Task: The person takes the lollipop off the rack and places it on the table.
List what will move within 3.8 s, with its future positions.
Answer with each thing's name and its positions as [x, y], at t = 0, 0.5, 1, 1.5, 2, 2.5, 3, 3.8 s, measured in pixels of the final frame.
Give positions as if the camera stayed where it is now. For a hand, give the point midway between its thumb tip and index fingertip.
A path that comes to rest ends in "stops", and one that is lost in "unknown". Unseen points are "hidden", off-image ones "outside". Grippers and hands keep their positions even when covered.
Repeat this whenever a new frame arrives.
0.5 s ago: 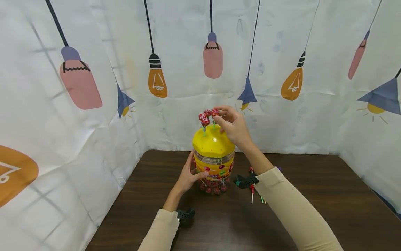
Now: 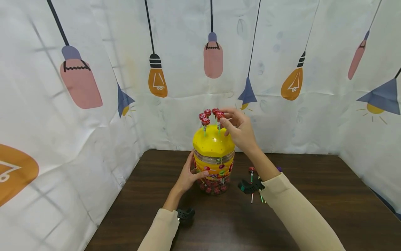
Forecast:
red lollipop with green stick: [220, 117] [228, 127] [240, 137] [252, 150] [262, 158] [270, 162] [278, 164] [286, 170]
right hand: [214, 115] [223, 124] [235, 136] [248, 148] [258, 157] [266, 160] [274, 161] [282, 168]

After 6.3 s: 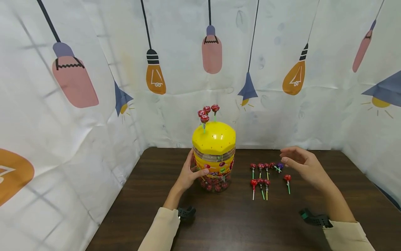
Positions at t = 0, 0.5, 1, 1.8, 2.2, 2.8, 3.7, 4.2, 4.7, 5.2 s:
dark red lollipop with pale green stick: [205, 120] [205, 120] [205, 120] [205, 120] [204, 120] [206, 116] [226, 126] [238, 135] [253, 146] [265, 157]
right hand: [278, 157] [248, 149] [214, 123] [197, 119] [197, 118] [200, 115] [220, 124] [233, 134] [248, 145] [261, 156]

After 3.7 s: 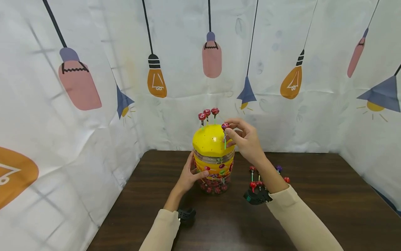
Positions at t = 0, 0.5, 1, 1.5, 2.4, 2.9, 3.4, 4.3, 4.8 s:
dark red lollipop with pale green stick: [226, 128] [238, 137] [252, 148] [264, 159] [273, 171] [274, 174] [273, 181] [271, 185] [271, 186]
right hand: [220, 127] [232, 136] [247, 147] [260, 158] [270, 170] [270, 174] [269, 180] [267, 185] [268, 187]

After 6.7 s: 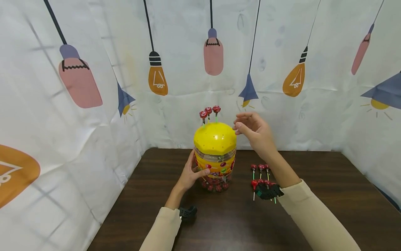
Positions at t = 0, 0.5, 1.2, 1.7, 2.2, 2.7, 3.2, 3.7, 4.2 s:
dark red lollipop with green stick: [217, 110] [217, 110] [216, 110] [219, 104] [222, 107] [228, 111] [233, 117] [241, 124] [253, 136]
right hand: [231, 121] [216, 109] [209, 109] [212, 103] [215, 106] [221, 110] [227, 116] [235, 124] [247, 137]

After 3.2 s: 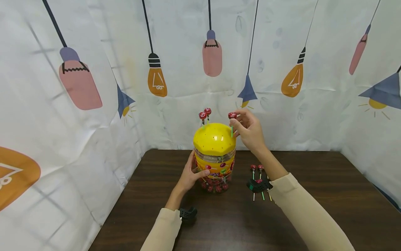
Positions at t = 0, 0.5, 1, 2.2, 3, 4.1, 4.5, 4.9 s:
dark red lollipop with green stick: [232, 117] [240, 125] [252, 137] [270, 166] [278, 173] [282, 180] [283, 181] [283, 183]
right hand: [226, 117] [234, 125] [246, 137] [267, 166] [274, 175] [279, 181] stops

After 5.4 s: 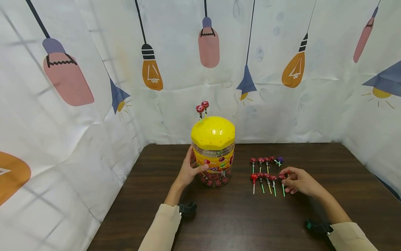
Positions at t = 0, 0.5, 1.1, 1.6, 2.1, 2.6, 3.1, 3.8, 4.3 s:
dark red lollipop with yellow stick: [206, 106] [206, 106] [206, 106] [206, 106] [205, 105] [213, 99] [231, 118] [259, 146] [278, 155]
right hand: [276, 179] [279, 177] [254, 151] [208, 109] [198, 103] [207, 98] [225, 118] [254, 146] [274, 155]

